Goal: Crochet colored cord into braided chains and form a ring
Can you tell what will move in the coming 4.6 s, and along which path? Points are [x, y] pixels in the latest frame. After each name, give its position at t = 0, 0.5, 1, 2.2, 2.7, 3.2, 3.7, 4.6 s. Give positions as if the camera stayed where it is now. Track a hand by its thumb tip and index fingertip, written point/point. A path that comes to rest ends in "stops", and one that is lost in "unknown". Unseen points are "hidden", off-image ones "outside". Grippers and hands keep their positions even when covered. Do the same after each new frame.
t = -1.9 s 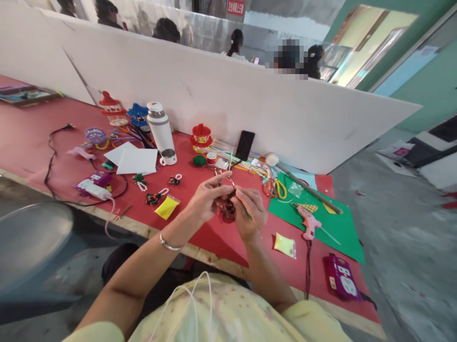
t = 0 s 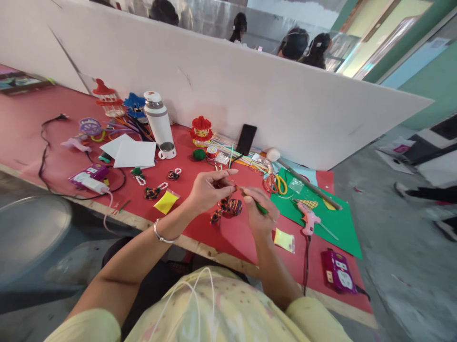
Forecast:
green-handled crochet hook: [258, 206] [263, 205] [265, 211] [268, 193] [263, 200] [259, 210] [275, 197] [252, 203]
left hand: [240, 191]/[240, 174] [233, 187]/[237, 177] [228, 190]/[234, 181] [236, 192]/[240, 181] [233, 184]/[234, 174] [236, 189]/[241, 178] [236, 192]/[240, 185] [242, 183]/[241, 172]
right hand: [243, 198]/[242, 192] [251, 202]/[249, 194] [248, 206]/[247, 199] [255, 194]/[250, 193] [247, 195]/[240, 191] [241, 205]/[243, 195] [254, 195]/[248, 196] [243, 197]/[243, 190]

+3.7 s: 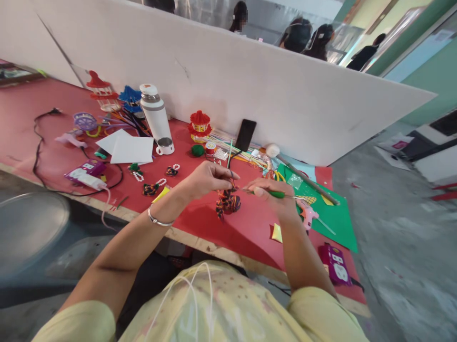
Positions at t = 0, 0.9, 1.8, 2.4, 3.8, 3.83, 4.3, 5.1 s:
green-handled crochet hook: [273, 193] [250, 199] [276, 206] [257, 203] [262, 197] [262, 197] [260, 192] [262, 191]
multicolored cord ball with crocheted chain: [228, 202] [229, 201] [230, 202] [234, 203] [233, 204] [233, 204] [234, 203] [240, 202]
left hand: [234, 188]/[238, 181] [241, 179]/[239, 168] [234, 189]/[241, 182] [247, 185]/[245, 172] [247, 191]/[248, 176] [247, 191]/[248, 176] [247, 194]/[248, 178] [251, 192]/[250, 178]
right hand: [252, 191]/[247, 192] [242, 193]/[242, 186] [255, 207]/[254, 197] [246, 197]/[248, 189] [256, 194]/[252, 188] [256, 193]/[252, 188] [259, 187]/[253, 184] [263, 186]/[254, 183]

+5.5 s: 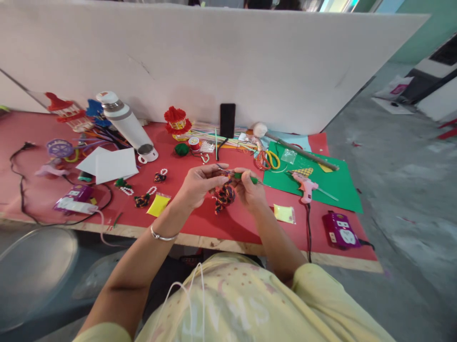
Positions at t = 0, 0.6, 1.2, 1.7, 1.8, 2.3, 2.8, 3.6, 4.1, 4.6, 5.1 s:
green-handled crochet hook: [244, 178] [243, 176] [230, 158] [223, 153] [221, 151] [223, 151] [226, 153] [237, 165] [241, 176] [233, 189] [241, 176]
multicolored cord ball with crocheted chain: [224, 195] [224, 195] [220, 191] [221, 189] [221, 188] [223, 188] [221, 191] [222, 192] [218, 194] [215, 196] [213, 203]
left hand: [230, 181]/[229, 167] [231, 181]/[227, 165] [217, 164]/[212, 170] [214, 169]/[208, 173] [214, 169]/[208, 173] [216, 168]/[210, 172] [215, 169]/[212, 173] [220, 169]/[215, 177] [220, 173]/[217, 157] [217, 174]/[214, 157] [216, 188]/[221, 179]
right hand: [244, 172]/[237, 172] [240, 171]/[234, 171] [217, 174]/[216, 171] [216, 171]/[215, 173] [216, 170]/[216, 172] [219, 167]/[221, 171] [217, 169]/[220, 173] [221, 169]/[221, 169] [228, 172]/[220, 166] [221, 183]/[215, 173] [231, 183]/[229, 177]

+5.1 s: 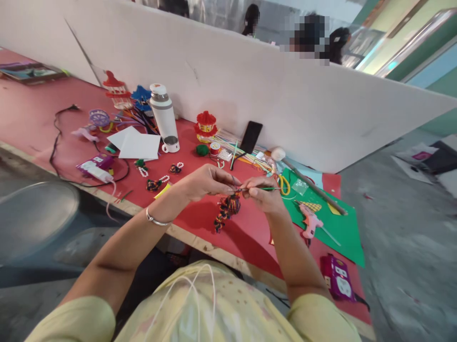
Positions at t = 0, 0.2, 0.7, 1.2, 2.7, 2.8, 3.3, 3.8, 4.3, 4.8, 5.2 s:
green-handled crochet hook: [263, 189] [264, 188] [258, 192] [252, 197] [256, 198] [255, 196] [252, 203] [262, 200] [267, 202] [274, 203] [257, 200]
left hand: [237, 193]/[241, 186] [232, 196]/[239, 187] [228, 183]/[232, 181] [235, 179]/[235, 171] [239, 183]/[239, 174] [239, 184]/[240, 174] [240, 178]/[239, 170] [233, 182]/[234, 176] [233, 187]/[235, 182] [233, 190]/[236, 184] [244, 184]/[243, 172]
right hand: [251, 192]/[250, 187] [248, 197]/[247, 191] [245, 191]/[238, 191] [239, 190]/[232, 180] [243, 191]/[241, 184] [242, 190]/[239, 184] [241, 191]/[240, 184] [244, 197]/[242, 188] [250, 200]/[246, 195] [256, 201]/[250, 199] [243, 192]/[240, 184]

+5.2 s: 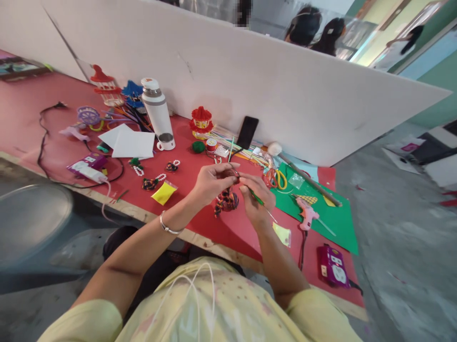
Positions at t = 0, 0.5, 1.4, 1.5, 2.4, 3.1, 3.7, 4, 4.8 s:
green-handled crochet hook: [255, 196] [253, 200] [275, 193] [268, 190] [254, 192] [268, 177] [251, 201] [257, 192] [251, 193]
left hand: [241, 180]/[240, 168] [241, 178]/[240, 160] [235, 190]/[244, 174] [241, 189]/[246, 172] [245, 181]/[234, 153] [236, 186]/[238, 162] [240, 177]/[238, 161] [230, 186]/[236, 171] [237, 179]/[235, 162]
right hand: [240, 188]/[238, 180] [242, 191]/[242, 183] [259, 198]/[252, 196] [264, 192]/[253, 190] [246, 184]/[244, 176] [258, 180]/[251, 180] [239, 190]/[236, 183] [242, 190]/[236, 187] [238, 186]/[235, 180]

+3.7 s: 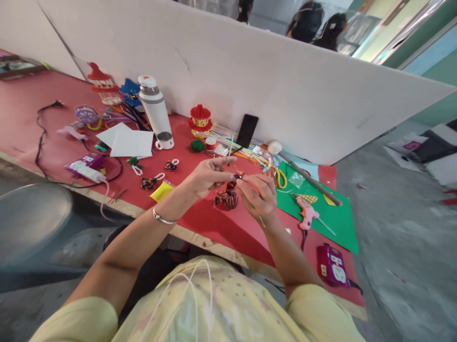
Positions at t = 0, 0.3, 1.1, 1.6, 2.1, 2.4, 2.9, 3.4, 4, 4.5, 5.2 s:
green-handled crochet hook: [251, 200] [256, 192] [250, 192] [253, 186] [262, 192] [268, 191] [248, 192] [262, 196] [260, 193] [259, 188] [260, 189]
left hand: [239, 176]/[238, 160] [228, 186]/[235, 170] [236, 179]/[234, 161] [233, 180]/[234, 163] [227, 187]/[235, 176] [225, 190]/[236, 181] [237, 178]/[232, 155] [228, 187]/[235, 167] [239, 195]/[245, 179] [236, 188]/[240, 170] [237, 186]/[239, 172]
right hand: [239, 189]/[235, 183] [241, 190]/[235, 187] [237, 186]/[234, 179] [247, 182]/[240, 178] [247, 190]/[241, 186] [253, 192]/[244, 189] [239, 186]/[238, 179] [244, 194]/[242, 185] [251, 193]/[242, 189] [252, 185]/[246, 180] [253, 184]/[245, 181]

